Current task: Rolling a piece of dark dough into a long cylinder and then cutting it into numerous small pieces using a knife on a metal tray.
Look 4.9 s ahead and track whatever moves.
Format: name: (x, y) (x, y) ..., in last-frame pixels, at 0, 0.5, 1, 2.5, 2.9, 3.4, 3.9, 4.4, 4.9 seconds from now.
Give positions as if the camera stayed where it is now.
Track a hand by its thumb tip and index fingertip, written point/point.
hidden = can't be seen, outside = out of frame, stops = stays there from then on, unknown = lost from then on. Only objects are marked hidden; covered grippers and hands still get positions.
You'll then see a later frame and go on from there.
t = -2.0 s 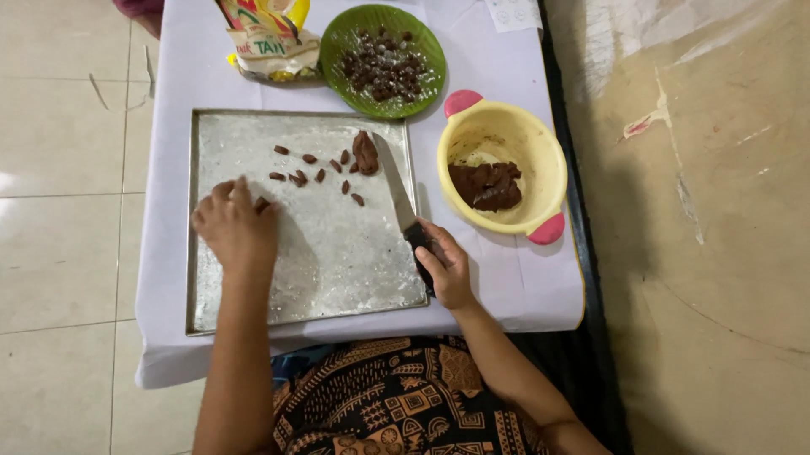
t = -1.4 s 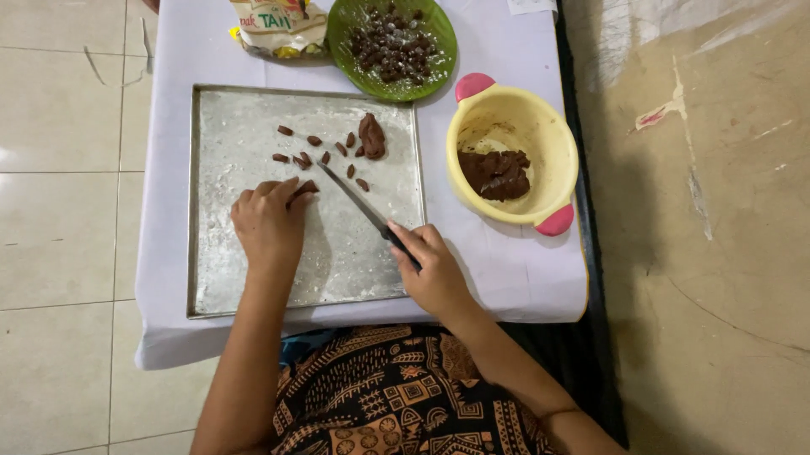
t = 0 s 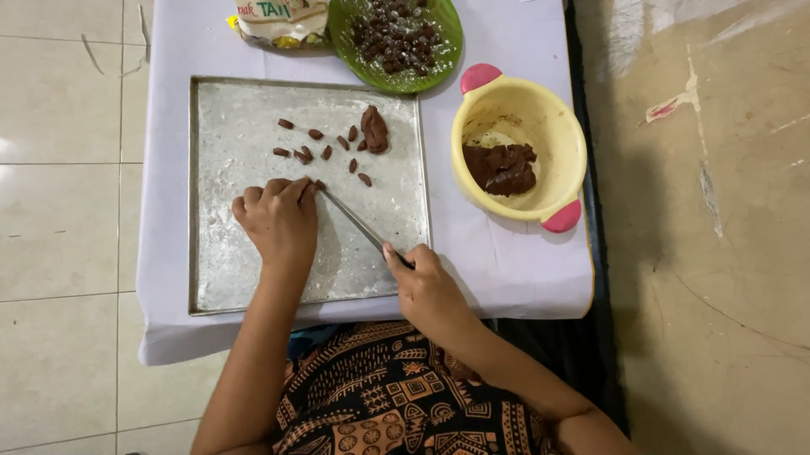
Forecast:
kitchen knife with black handle: (366, 227) (351, 221) (345, 215) (339, 221) (358, 235) (344, 233) (353, 217) (403, 205) (420, 196)
thin roll of dark dough: (309, 190) (303, 188) (303, 187) (296, 193) (294, 198) (292, 197) (284, 203) (285, 199) (287, 195)
small dark dough end piece: hidden hidden hidden hidden (310, 195) (312, 206) (312, 206) (327, 198) (381, 157)
left hand: (307, 190)/(303, 183) (302, 195)/(297, 186) (303, 196)/(296, 184) (296, 201)/(292, 195) (296, 201)/(290, 193) (292, 204)/(284, 198) (285, 211)/(275, 191) (322, 203)/(320, 197) (332, 178)/(326, 161)
right hand: (405, 277)/(383, 249) (389, 263)/(369, 237) (383, 259)/(358, 231) (382, 262)/(355, 237) (403, 278)/(377, 254) (388, 271)/(365, 247) (391, 265)/(377, 234) (425, 247)/(424, 215) (438, 241)/(442, 207)

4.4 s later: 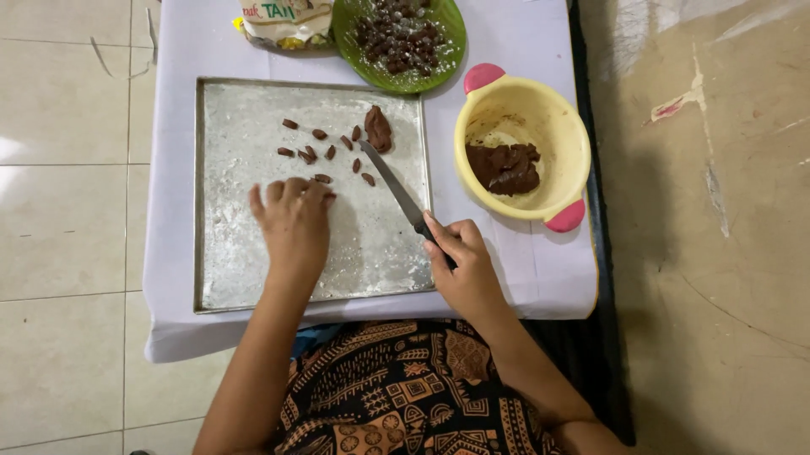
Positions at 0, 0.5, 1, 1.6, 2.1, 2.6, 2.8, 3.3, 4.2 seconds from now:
kitchen knife with black handle: (406, 203) (423, 195) (372, 218) (343, 221) (340, 218) (360, 232) (350, 227) (337, 224) (338, 227)
small dark dough end piece: (330, 197) (385, 156) stops
left hand: (326, 202)/(323, 196) (336, 177)/(329, 160) (301, 198)/(291, 190) (292, 193)/(291, 190) (297, 197)/(290, 192) (293, 202)/(286, 190) (293, 201)/(286, 193) (292, 203)/(285, 195) (285, 205)/(282, 197)
right hand: (429, 245)/(427, 213) (442, 239)/(445, 205) (400, 255)/(393, 226) (387, 261)/(363, 235) (384, 262)/(357, 239) (406, 274)/(382, 248) (394, 267)/(370, 240) (375, 269)/(349, 243) (384, 268)/(359, 246)

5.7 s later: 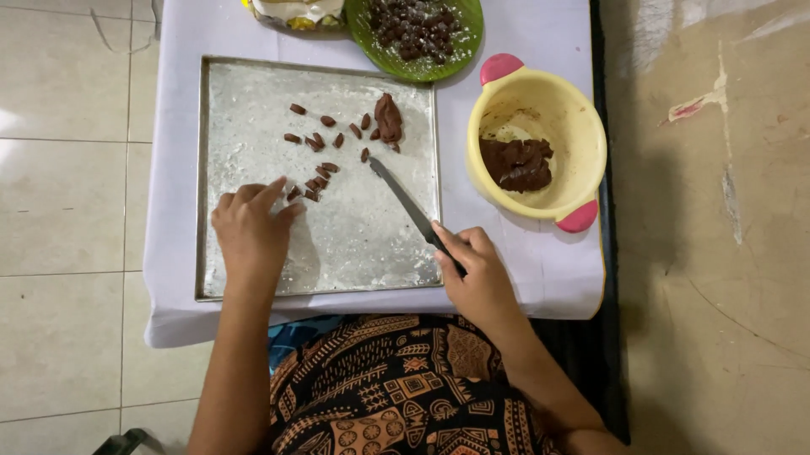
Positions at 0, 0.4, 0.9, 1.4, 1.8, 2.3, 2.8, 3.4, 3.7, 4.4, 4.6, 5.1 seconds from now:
kitchen knife with black handle: (416, 216) (417, 240) (416, 235) (417, 226) stops
left hand: (294, 205)/(283, 185) (283, 181)/(281, 188) (305, 186)/(305, 198) (420, 238)/(420, 236) (421, 233)/(420, 237) (425, 256)/(421, 272) (417, 229)/(420, 235) (428, 238)/(427, 240) (401, 228)/(409, 263) (419, 240)/(429, 268) (440, 249)/(437, 266) (437, 251)/(436, 259)
right hand: (439, 256)/(435, 223) (447, 268)/(442, 242) (446, 262)/(445, 235) (403, 256)/(407, 243) (410, 249)/(413, 242) (412, 278)/(410, 244) (422, 237)/(426, 233) (425, 242)/(423, 238) (407, 264)/(411, 257) (427, 256)/(427, 248) (442, 259)/(432, 249) (445, 257)/(436, 251)

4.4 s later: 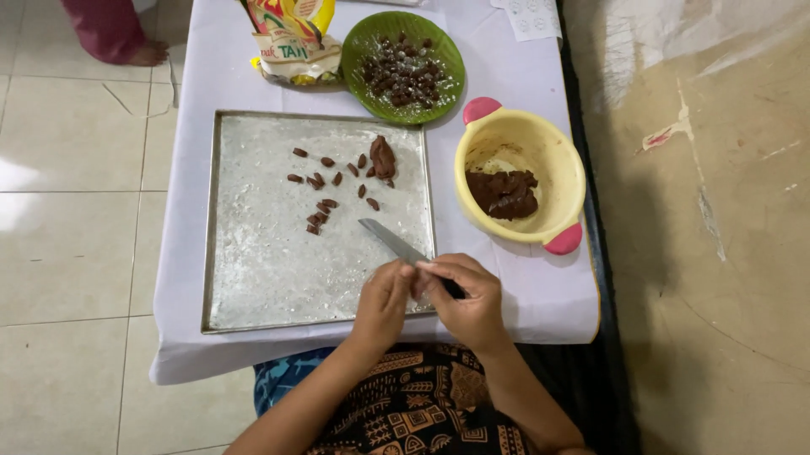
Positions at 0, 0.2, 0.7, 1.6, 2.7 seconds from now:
left hand: (412, 264)/(422, 290) (432, 271)/(430, 288) (429, 273)/(429, 282) (424, 261)/(416, 253) (372, 221)/(411, 210)
right hand: (419, 277)/(418, 268) (432, 278)/(421, 269) (436, 278)/(427, 272) (412, 271)/(414, 259) (374, 282)/(377, 264)

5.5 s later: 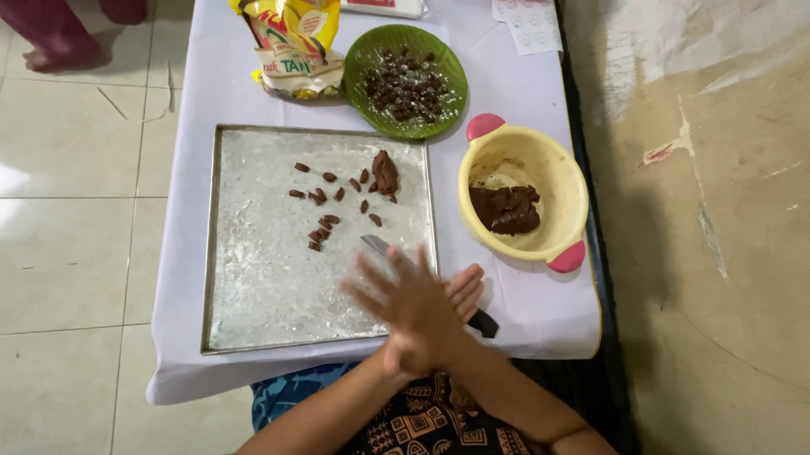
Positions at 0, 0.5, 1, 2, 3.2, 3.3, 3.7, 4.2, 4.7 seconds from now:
left hand: (425, 271)/(415, 273) (410, 287)/(432, 262) (387, 261)/(413, 242) (389, 281)/(415, 237) (420, 288)/(455, 303) (413, 281)/(450, 300) (414, 285)/(425, 290) (405, 275)/(428, 274) (411, 276)/(426, 267)
right hand: (452, 306)/(395, 255) (388, 394)/(371, 302) (452, 282)/(415, 245) (372, 366)/(335, 303) (404, 333)/(474, 245) (405, 318)/(452, 242) (414, 305)/(419, 263) (408, 287)/(410, 273) (411, 283)/(416, 274)

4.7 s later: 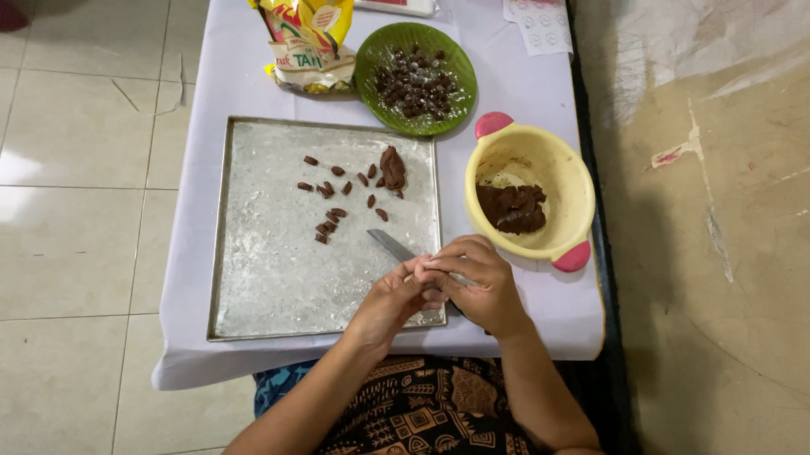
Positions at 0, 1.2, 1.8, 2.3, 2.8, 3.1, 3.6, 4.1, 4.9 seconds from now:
left hand: (420, 270)/(434, 262) (427, 281)/(421, 268) (426, 273)/(423, 263) (419, 269)/(419, 265) (426, 277)/(427, 260) (418, 270)/(417, 257) (430, 284)/(421, 263) (415, 265)/(412, 255) (424, 279)/(418, 266)

